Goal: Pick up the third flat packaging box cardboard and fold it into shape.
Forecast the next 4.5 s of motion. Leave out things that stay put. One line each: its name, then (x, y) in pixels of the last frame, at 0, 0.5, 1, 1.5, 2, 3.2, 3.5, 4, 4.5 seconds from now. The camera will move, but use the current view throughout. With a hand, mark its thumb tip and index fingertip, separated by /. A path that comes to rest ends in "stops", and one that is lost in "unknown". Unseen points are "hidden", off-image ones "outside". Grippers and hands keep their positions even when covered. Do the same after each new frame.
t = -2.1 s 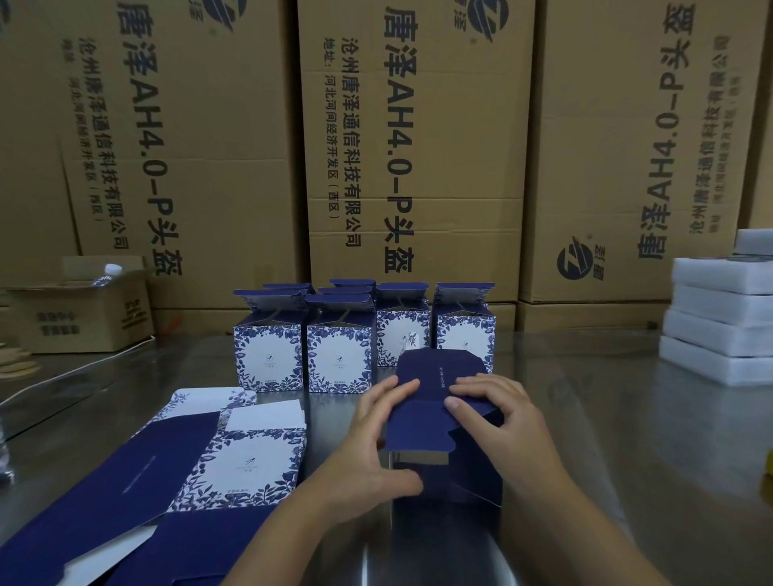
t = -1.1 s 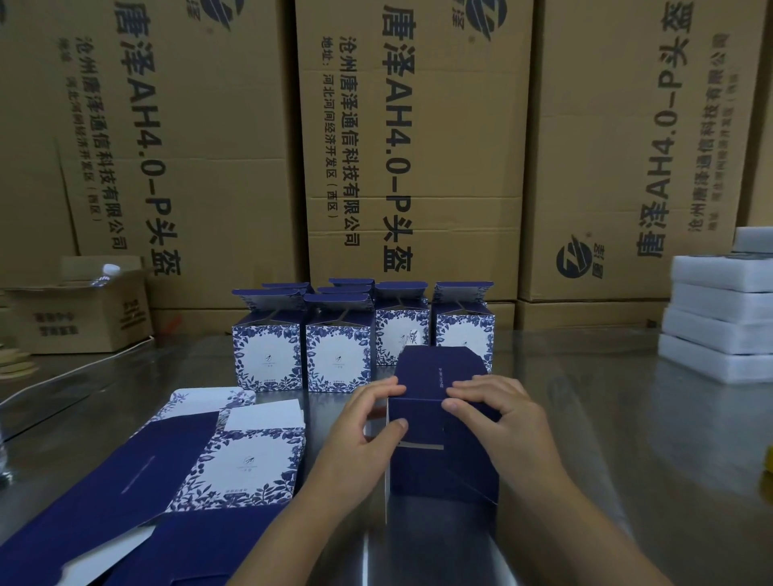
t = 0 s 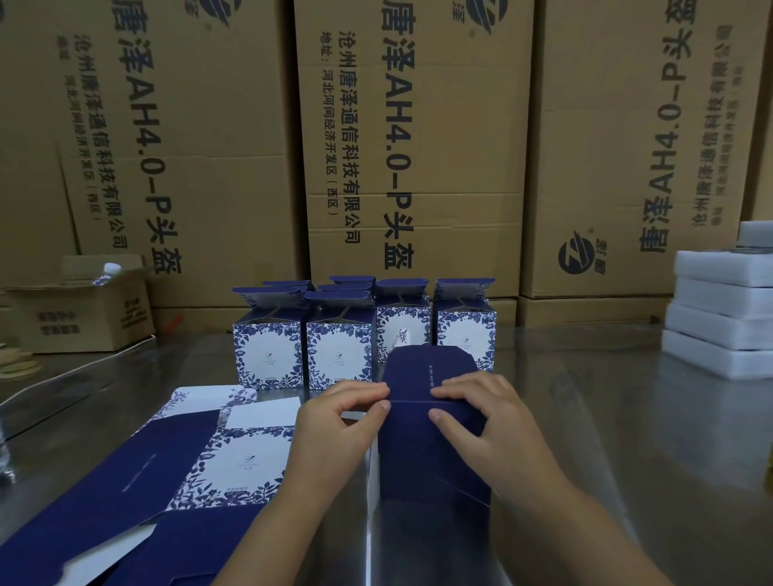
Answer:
left hand: (383, 401)/(394, 389) (385, 403)/(398, 394) (390, 404)/(401, 394) (409, 411)/(418, 395) (408, 407)/(413, 397) (413, 410)/(420, 395) (411, 410)/(420, 398) (412, 409)/(420, 402) (399, 406)/(410, 395)

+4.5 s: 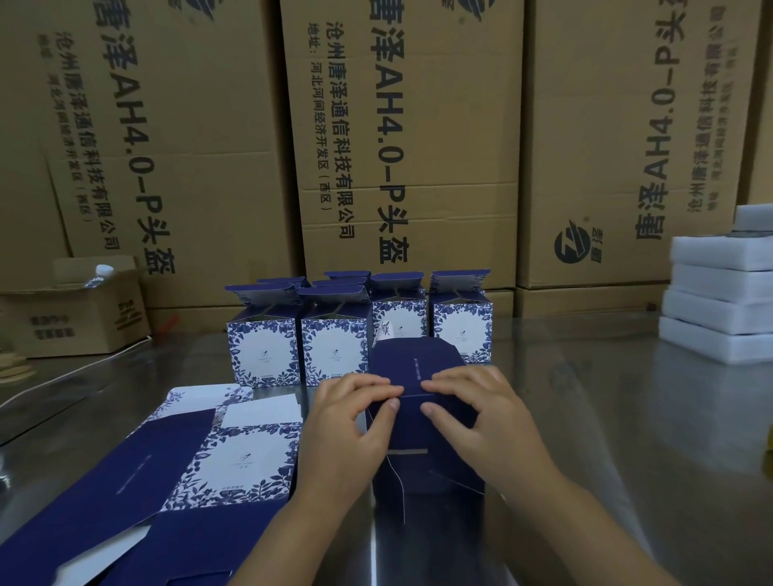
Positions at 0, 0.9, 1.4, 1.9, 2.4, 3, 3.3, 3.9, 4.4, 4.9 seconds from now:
navy floral packaging box: (424, 417) (415, 414) (413, 414) (412, 414) (415, 413) (424, 414) (439, 415) (449, 408) (428, 398) (405, 405)
left hand: (394, 400)/(405, 388) (384, 396)/(398, 387) (383, 395)/(397, 383) (382, 395)/(396, 384) (384, 395)/(392, 382) (394, 392)/(403, 373) (376, 389)/(388, 376) (403, 405)/(415, 409) (363, 381)/(389, 382) (350, 378)/(378, 374)
right hand: (423, 408)/(419, 384) (438, 399)/(439, 380) (445, 395)/(449, 390) (452, 390)/(453, 379) (447, 392)/(438, 387) (433, 398)/(431, 387) (464, 378)/(456, 386) (504, 364)/(496, 378) (458, 381)/(455, 369) (441, 411)/(473, 438)

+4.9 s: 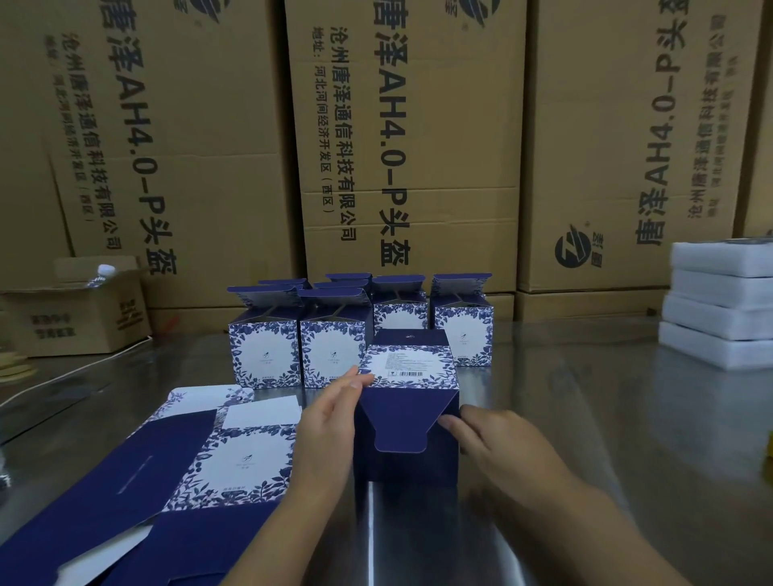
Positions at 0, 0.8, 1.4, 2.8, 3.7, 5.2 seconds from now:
left hand: (352, 380)/(380, 376) (351, 382)/(377, 383) (371, 392)/(379, 382) (386, 400)/(401, 388) (406, 405)/(412, 392) (404, 410)/(410, 402)
right hand: (442, 414)/(474, 441) (435, 439)/(459, 460) (432, 465)/(468, 486) (433, 404)/(433, 393) (413, 414)/(407, 394) (409, 408)/(406, 394)

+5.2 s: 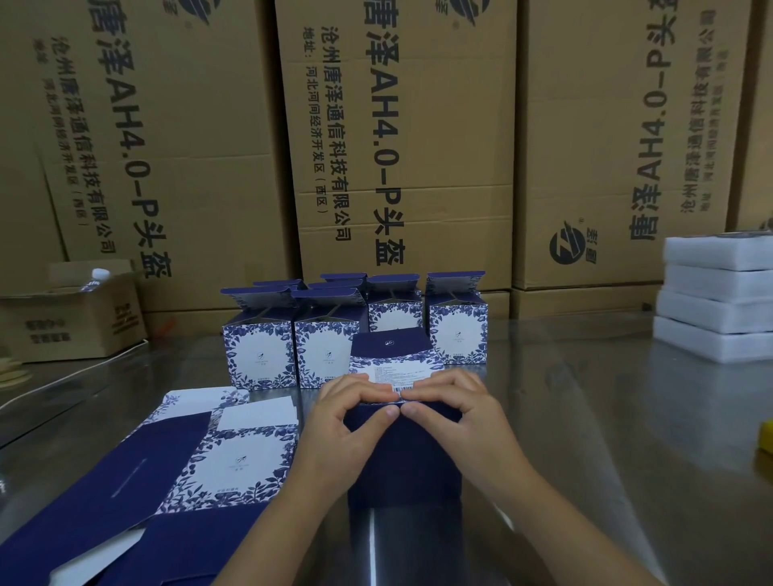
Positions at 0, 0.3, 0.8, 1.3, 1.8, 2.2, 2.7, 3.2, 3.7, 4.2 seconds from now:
left hand: (396, 409)/(401, 401) (399, 405)/(401, 399) (394, 402)/(394, 405) (386, 412)/(391, 401) (381, 408)/(390, 396) (380, 408)/(389, 396) (379, 410)/(386, 400) (392, 417)/(384, 383) (394, 420)/(374, 370) (391, 413)/(379, 378)
right hand: (400, 406)/(397, 393) (399, 407)/(396, 391) (393, 405)/(389, 396) (406, 409)/(404, 392) (413, 410)/(414, 388) (416, 407)/(418, 382) (423, 404)/(425, 386) (424, 409)/(427, 370) (413, 434)/(433, 372) (413, 423)/(440, 381)

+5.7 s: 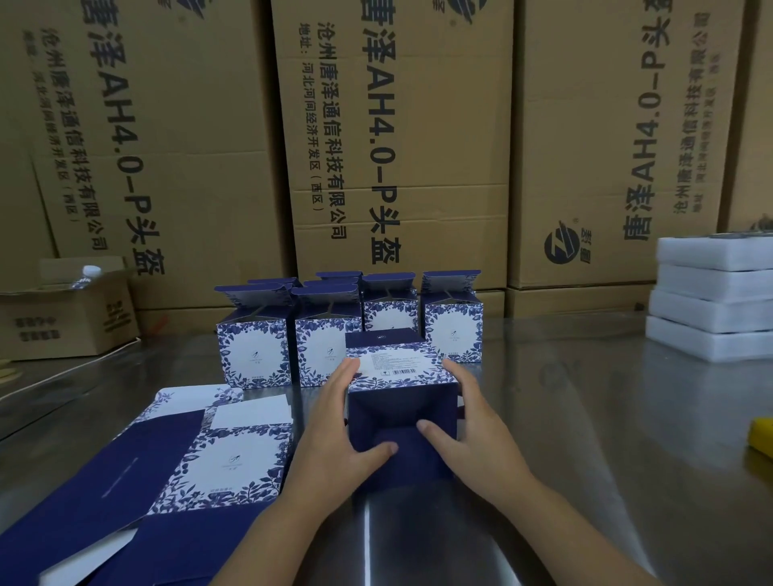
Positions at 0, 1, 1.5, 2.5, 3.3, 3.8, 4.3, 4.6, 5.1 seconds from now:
navy floral packaging box: (402, 408) (399, 384) (399, 372) (406, 403) (411, 369) (406, 399) (403, 399) (403, 399) (405, 391)
left hand: (394, 444)/(365, 362) (346, 371)/(363, 352) (350, 378)/(366, 351) (406, 434)/(357, 346) (401, 423)/(408, 388) (403, 422)/(411, 415) (367, 398)/(348, 348) (364, 401)/(358, 355) (362, 403)/(371, 366)
right hand: (418, 421)/(441, 357) (460, 381)/(453, 358) (467, 382)/(456, 354) (474, 361)/(444, 354) (487, 409)/(468, 373) (485, 394)/(465, 376) (450, 388)/(427, 376) (457, 390)/(436, 365) (451, 397)/(439, 370)

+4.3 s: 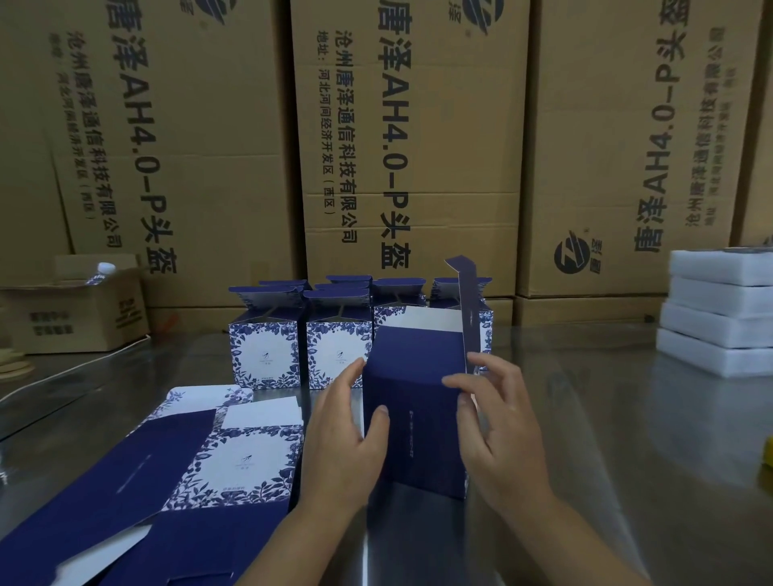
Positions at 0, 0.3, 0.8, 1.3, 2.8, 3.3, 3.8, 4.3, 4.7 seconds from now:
left hand: (381, 402)/(363, 352) (377, 405)/(373, 359) (375, 407)/(385, 370) (383, 408)/(384, 376) (380, 393)/(390, 385) (383, 395)/(389, 391) (394, 396)/(393, 396) stops
right hand: (464, 395)/(442, 382) (471, 397)/(451, 372) (465, 404)/(453, 377) (457, 406)/(460, 365) (471, 386)/(458, 379) (469, 388)/(460, 394) (460, 393)/(454, 404) (446, 397)/(441, 400) (444, 399)/(439, 407)

